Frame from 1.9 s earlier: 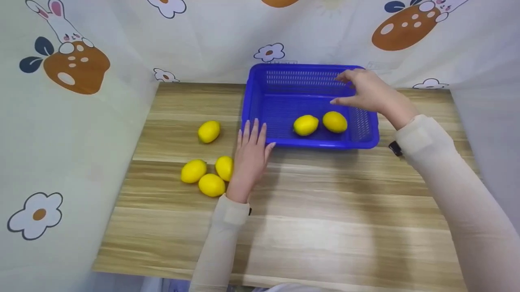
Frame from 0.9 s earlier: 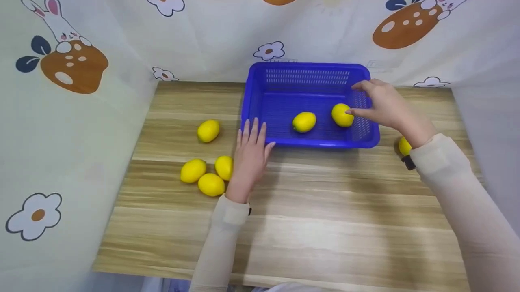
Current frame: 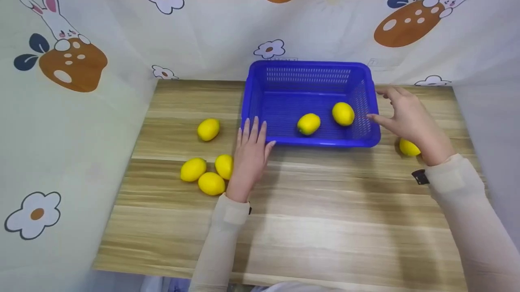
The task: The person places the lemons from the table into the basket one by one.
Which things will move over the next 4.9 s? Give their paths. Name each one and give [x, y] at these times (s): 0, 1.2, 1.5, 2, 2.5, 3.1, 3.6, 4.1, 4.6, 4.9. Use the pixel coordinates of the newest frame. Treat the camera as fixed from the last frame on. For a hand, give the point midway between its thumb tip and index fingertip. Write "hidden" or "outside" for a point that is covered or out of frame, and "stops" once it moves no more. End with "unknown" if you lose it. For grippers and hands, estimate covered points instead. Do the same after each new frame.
yellow lemon: [409, 146] [409, 146] [409, 146] [409, 146] [411, 141] [406, 140] [399, 142] stops
right hand: [368, 107] [396, 119] [399, 125] [404, 131] [406, 136] [405, 141] [396, 143] [392, 145] stops

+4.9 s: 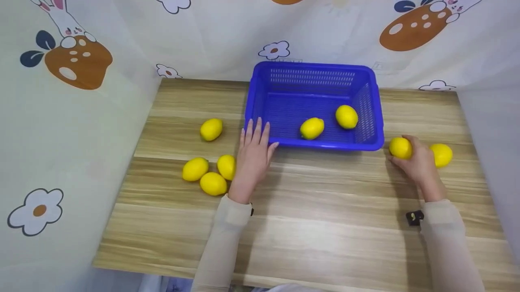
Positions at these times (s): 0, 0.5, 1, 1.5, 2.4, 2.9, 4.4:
yellow lemon: [401, 148] [404, 145] [408, 139] [410, 132] [414, 116] [412, 108] [391, 91]
right hand: [395, 149] [397, 146] [401, 140] [404, 133] [406, 115] [403, 107] [382, 91]

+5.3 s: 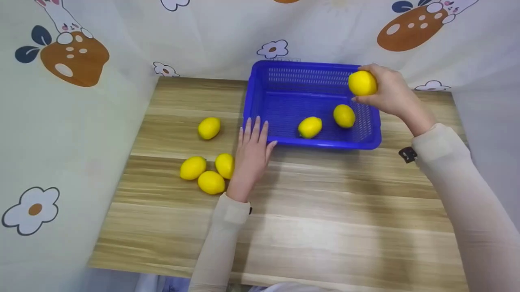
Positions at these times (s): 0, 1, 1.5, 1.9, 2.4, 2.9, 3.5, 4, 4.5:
yellow lemon: [362, 84] [351, 83] [274, 105] stops
right hand: [353, 86] [343, 87] [343, 86] [346, 91] [355, 98] [366, 103] [376, 109] [386, 117] [387, 125]

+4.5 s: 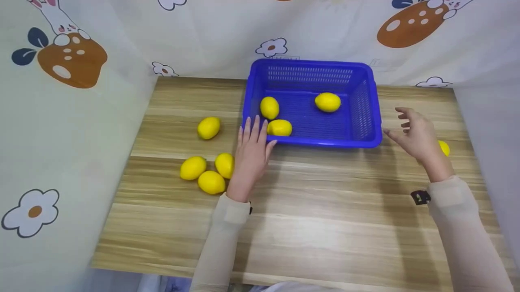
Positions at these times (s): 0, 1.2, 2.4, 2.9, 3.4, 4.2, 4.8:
right hand: [388, 122] [392, 134] [416, 149] [427, 150] [441, 148] [445, 150] [440, 151]

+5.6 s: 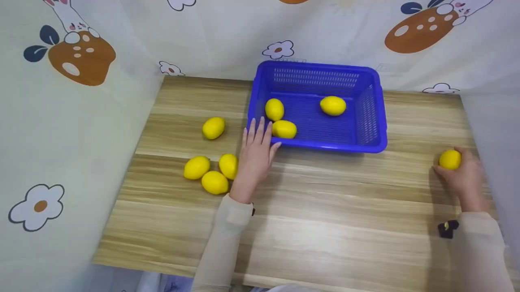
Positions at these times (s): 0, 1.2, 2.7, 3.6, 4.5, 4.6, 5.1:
yellow lemon: [450, 160] [450, 160] [453, 146] [456, 135] [452, 122] [451, 120] [449, 112]
right hand: [445, 159] [444, 159] [445, 147] [448, 136] [443, 124] [441, 122] [438, 115]

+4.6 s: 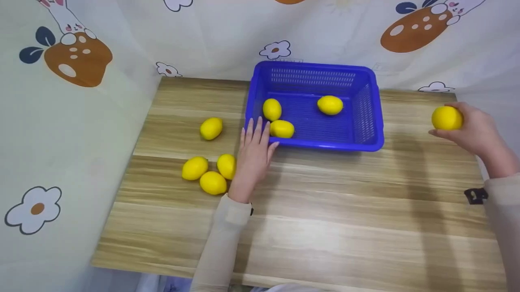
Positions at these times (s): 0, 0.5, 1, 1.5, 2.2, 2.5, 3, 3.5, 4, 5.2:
yellow lemon: [447, 118] [445, 110] [439, 105] [431, 100] [415, 93] [407, 90] [391, 88] [374, 88] [365, 86] [336, 117]
right hand: [437, 120] [433, 113] [427, 107] [418, 103] [402, 96] [394, 94] [379, 91] [363, 92] [353, 91] [353, 94]

